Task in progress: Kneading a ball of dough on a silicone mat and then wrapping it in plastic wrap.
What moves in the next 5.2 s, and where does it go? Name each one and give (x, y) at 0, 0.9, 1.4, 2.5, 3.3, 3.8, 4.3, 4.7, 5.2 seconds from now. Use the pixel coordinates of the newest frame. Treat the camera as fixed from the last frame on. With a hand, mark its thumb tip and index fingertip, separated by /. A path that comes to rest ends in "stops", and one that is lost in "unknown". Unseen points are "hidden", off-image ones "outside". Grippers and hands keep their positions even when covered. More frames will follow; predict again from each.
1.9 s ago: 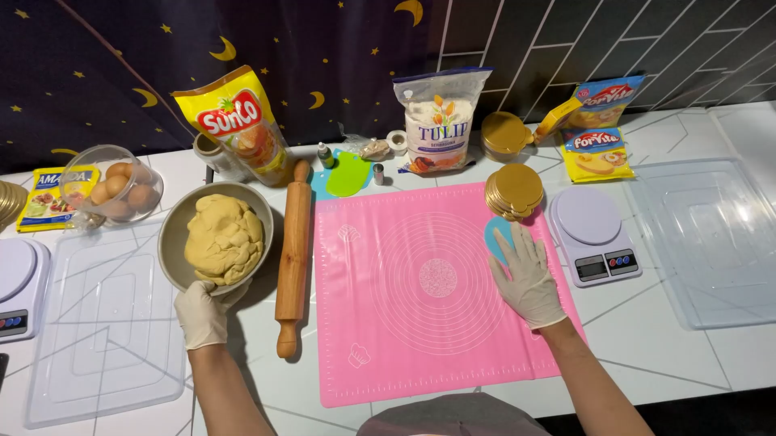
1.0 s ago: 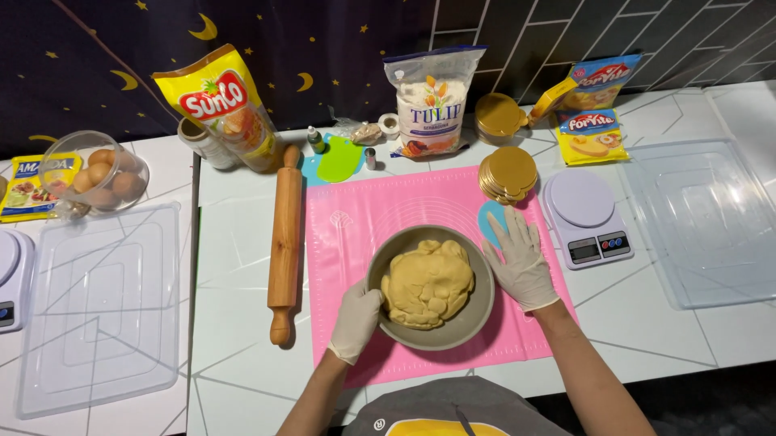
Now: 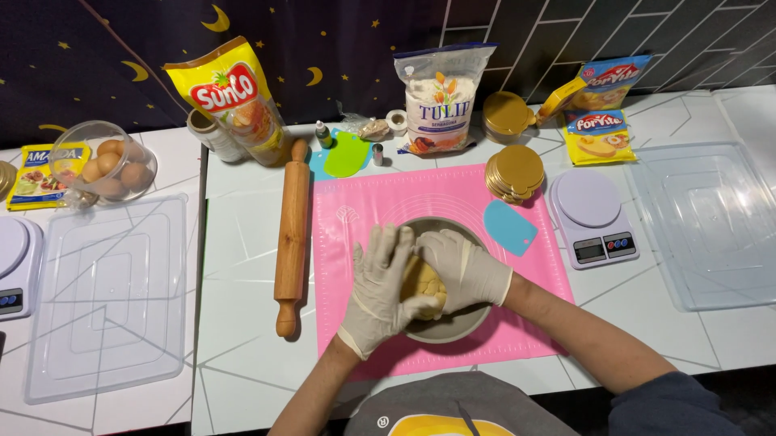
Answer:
gray bowl: (434, 280) (434, 280) (434, 280) (434, 280) (297, 228) (227, 211) stops
ball of yellow dough: (427, 276) (423, 231) (414, 233) (450, 228) (460, 228) (431, 248) (434, 239) (438, 253) (433, 252)
left hand: (440, 304)/(411, 233) (405, 245)/(365, 199) (398, 194)/(398, 195) (434, 267)/(421, 200) (236, 239)/(248, 243) (199, 235)/(206, 256) (473, 271)/(407, 205) (458, 309)/(408, 231) (432, 298)/(435, 215)
right hand: (424, 324)/(415, 256) (415, 245)/(434, 197) (456, 217)/(435, 182) (478, 203)/(464, 187) (500, 181)/(467, 207) (442, 225)/(437, 196) (458, 207)/(426, 207) (437, 301)/(443, 209) (413, 254)/(414, 210)

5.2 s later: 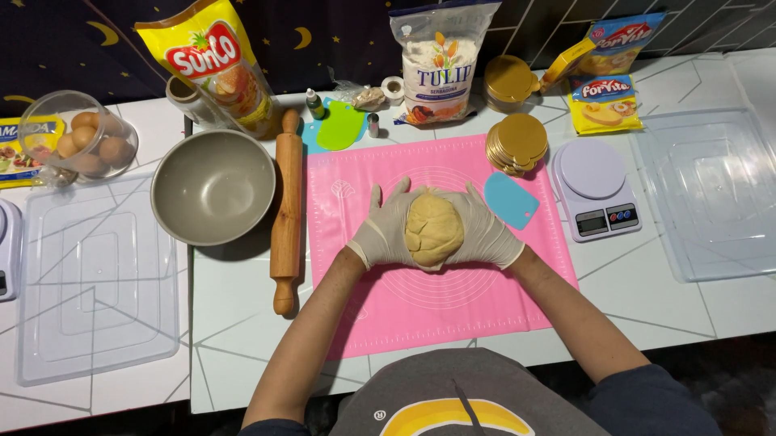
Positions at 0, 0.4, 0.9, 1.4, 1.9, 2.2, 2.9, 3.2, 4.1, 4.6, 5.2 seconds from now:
ball of yellow dough: (433, 228) (436, 224) (433, 223) (432, 215) (435, 218) (424, 224) (438, 228) (421, 230) (421, 221) (432, 218) (416, 231)
left hand: (431, 274)/(435, 189) (453, 240)/(414, 181) (408, 198)/(411, 185) (464, 246)/(398, 182) (478, 239)/(402, 204) (458, 242)/(389, 207) (468, 268)/(399, 203) (413, 215)/(394, 200) (470, 243)/(389, 195) (455, 234)/(408, 195) (445, 264)/(448, 234)
right hand: (413, 230)/(414, 183) (433, 279)/(433, 188) (428, 259)/(437, 184) (432, 262)/(434, 183) (453, 246)/(452, 200) (426, 224)/(398, 216) (461, 202)/(453, 198) (432, 215)/(434, 197) (401, 237)/(418, 209) (387, 175)/(400, 174) (415, 226)/(415, 211)

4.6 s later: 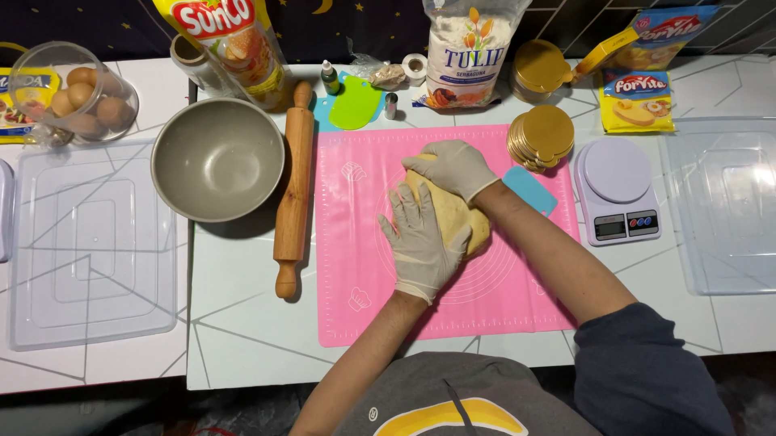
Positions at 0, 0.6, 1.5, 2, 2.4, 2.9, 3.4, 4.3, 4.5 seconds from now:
ball of yellow dough: (445, 211) (428, 224) (446, 221) (448, 210) (451, 213) (458, 222) (450, 230) (431, 223) (430, 208)
left hand: (468, 229)/(422, 185) (455, 259)/(460, 228) (443, 225)/(422, 186) (447, 206)/(415, 177) (418, 208)/(422, 187) (435, 180)/(439, 159) (445, 217)/(425, 183) (412, 202)/(415, 203) (413, 203)/(405, 205)
right hand: (400, 162)/(413, 161) (429, 219)/(430, 203) (416, 156)/(433, 184) (440, 178)/(451, 171) (429, 190)/(443, 162) (419, 266)/(420, 252) (457, 165)/(423, 185) (420, 229)/(432, 184) (413, 175)/(427, 166)

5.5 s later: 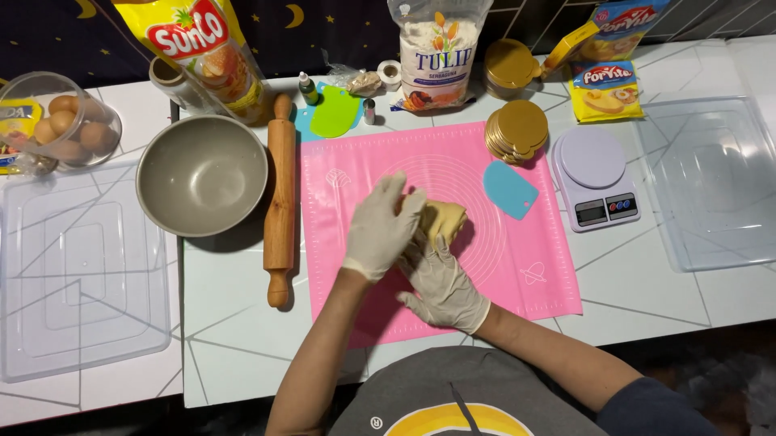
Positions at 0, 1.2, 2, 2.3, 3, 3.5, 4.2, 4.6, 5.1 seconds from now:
ball of yellow dough: (432, 224) (419, 244) (428, 219) (417, 223) (406, 221) (410, 212) (415, 217) stops
left hand: (425, 196)/(409, 180) (441, 283)/(417, 197) (438, 240)/(393, 160) (434, 245)/(388, 172) (386, 203)/(378, 188) (408, 207)/(396, 175) (386, 191)/(403, 162) (397, 199)/(407, 176) (445, 266)/(394, 172)
right hand: (389, 298)/(388, 254) (417, 280)/(419, 207) (422, 248)/(450, 184) (397, 266)/(450, 188) (434, 238)/(422, 220) (405, 206)/(397, 176) (420, 277)/(431, 172) (404, 223)/(415, 179) (432, 269)/(411, 171)

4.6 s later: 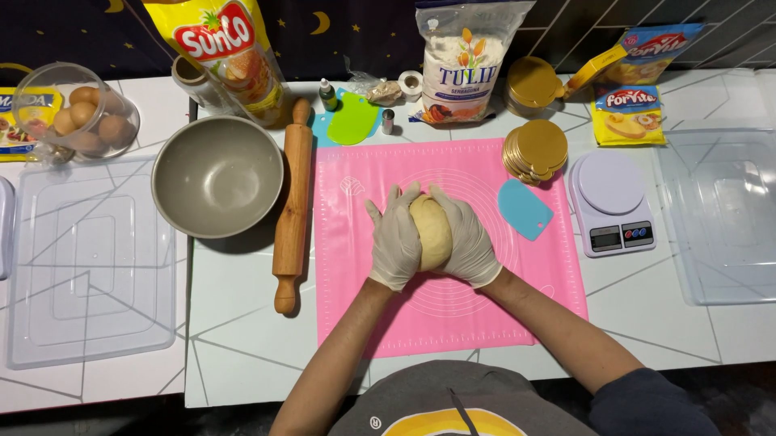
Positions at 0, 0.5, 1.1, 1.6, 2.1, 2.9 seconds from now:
left hand: (411, 213)/(422, 190) (455, 285)/(410, 186) (450, 293)/(383, 215) (445, 257)/(400, 210) (411, 207)/(433, 186) (466, 240)/(469, 212)
right hand: (417, 239)/(430, 194) (441, 286)/(427, 185) (446, 263)/(431, 216) (455, 210)/(414, 200) (469, 216)/(445, 185) (499, 223)/(478, 194)

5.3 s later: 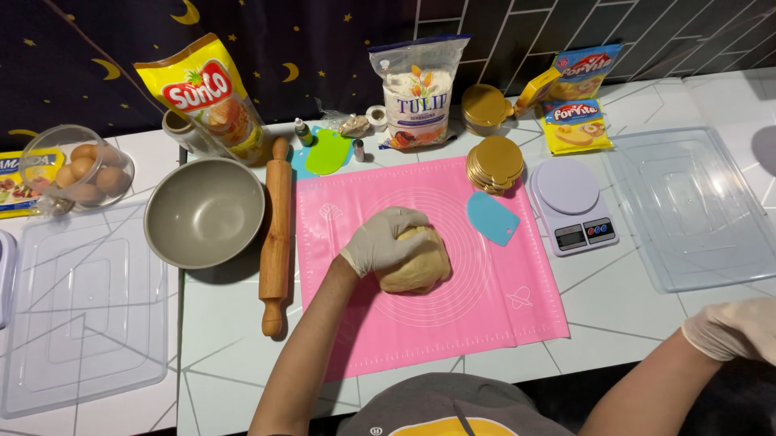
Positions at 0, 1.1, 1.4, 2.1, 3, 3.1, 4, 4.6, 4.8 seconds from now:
left hand: (432, 235)/(433, 224) (381, 218)/(405, 213) (366, 212)/(391, 198) (400, 204)/(399, 178) (398, 207)/(417, 200) (394, 204)/(411, 205) (430, 212)/(426, 199) (367, 215)/(396, 199) (382, 221)/(406, 203)
right hand: outside (395, 289)/(411, 218) (407, 286)/(400, 200) (408, 234)/(404, 200) (429, 231)/(409, 207) (419, 225)/(397, 200) (405, 292)/(435, 213) (451, 234)/(435, 199) (474, 219)/(431, 198)

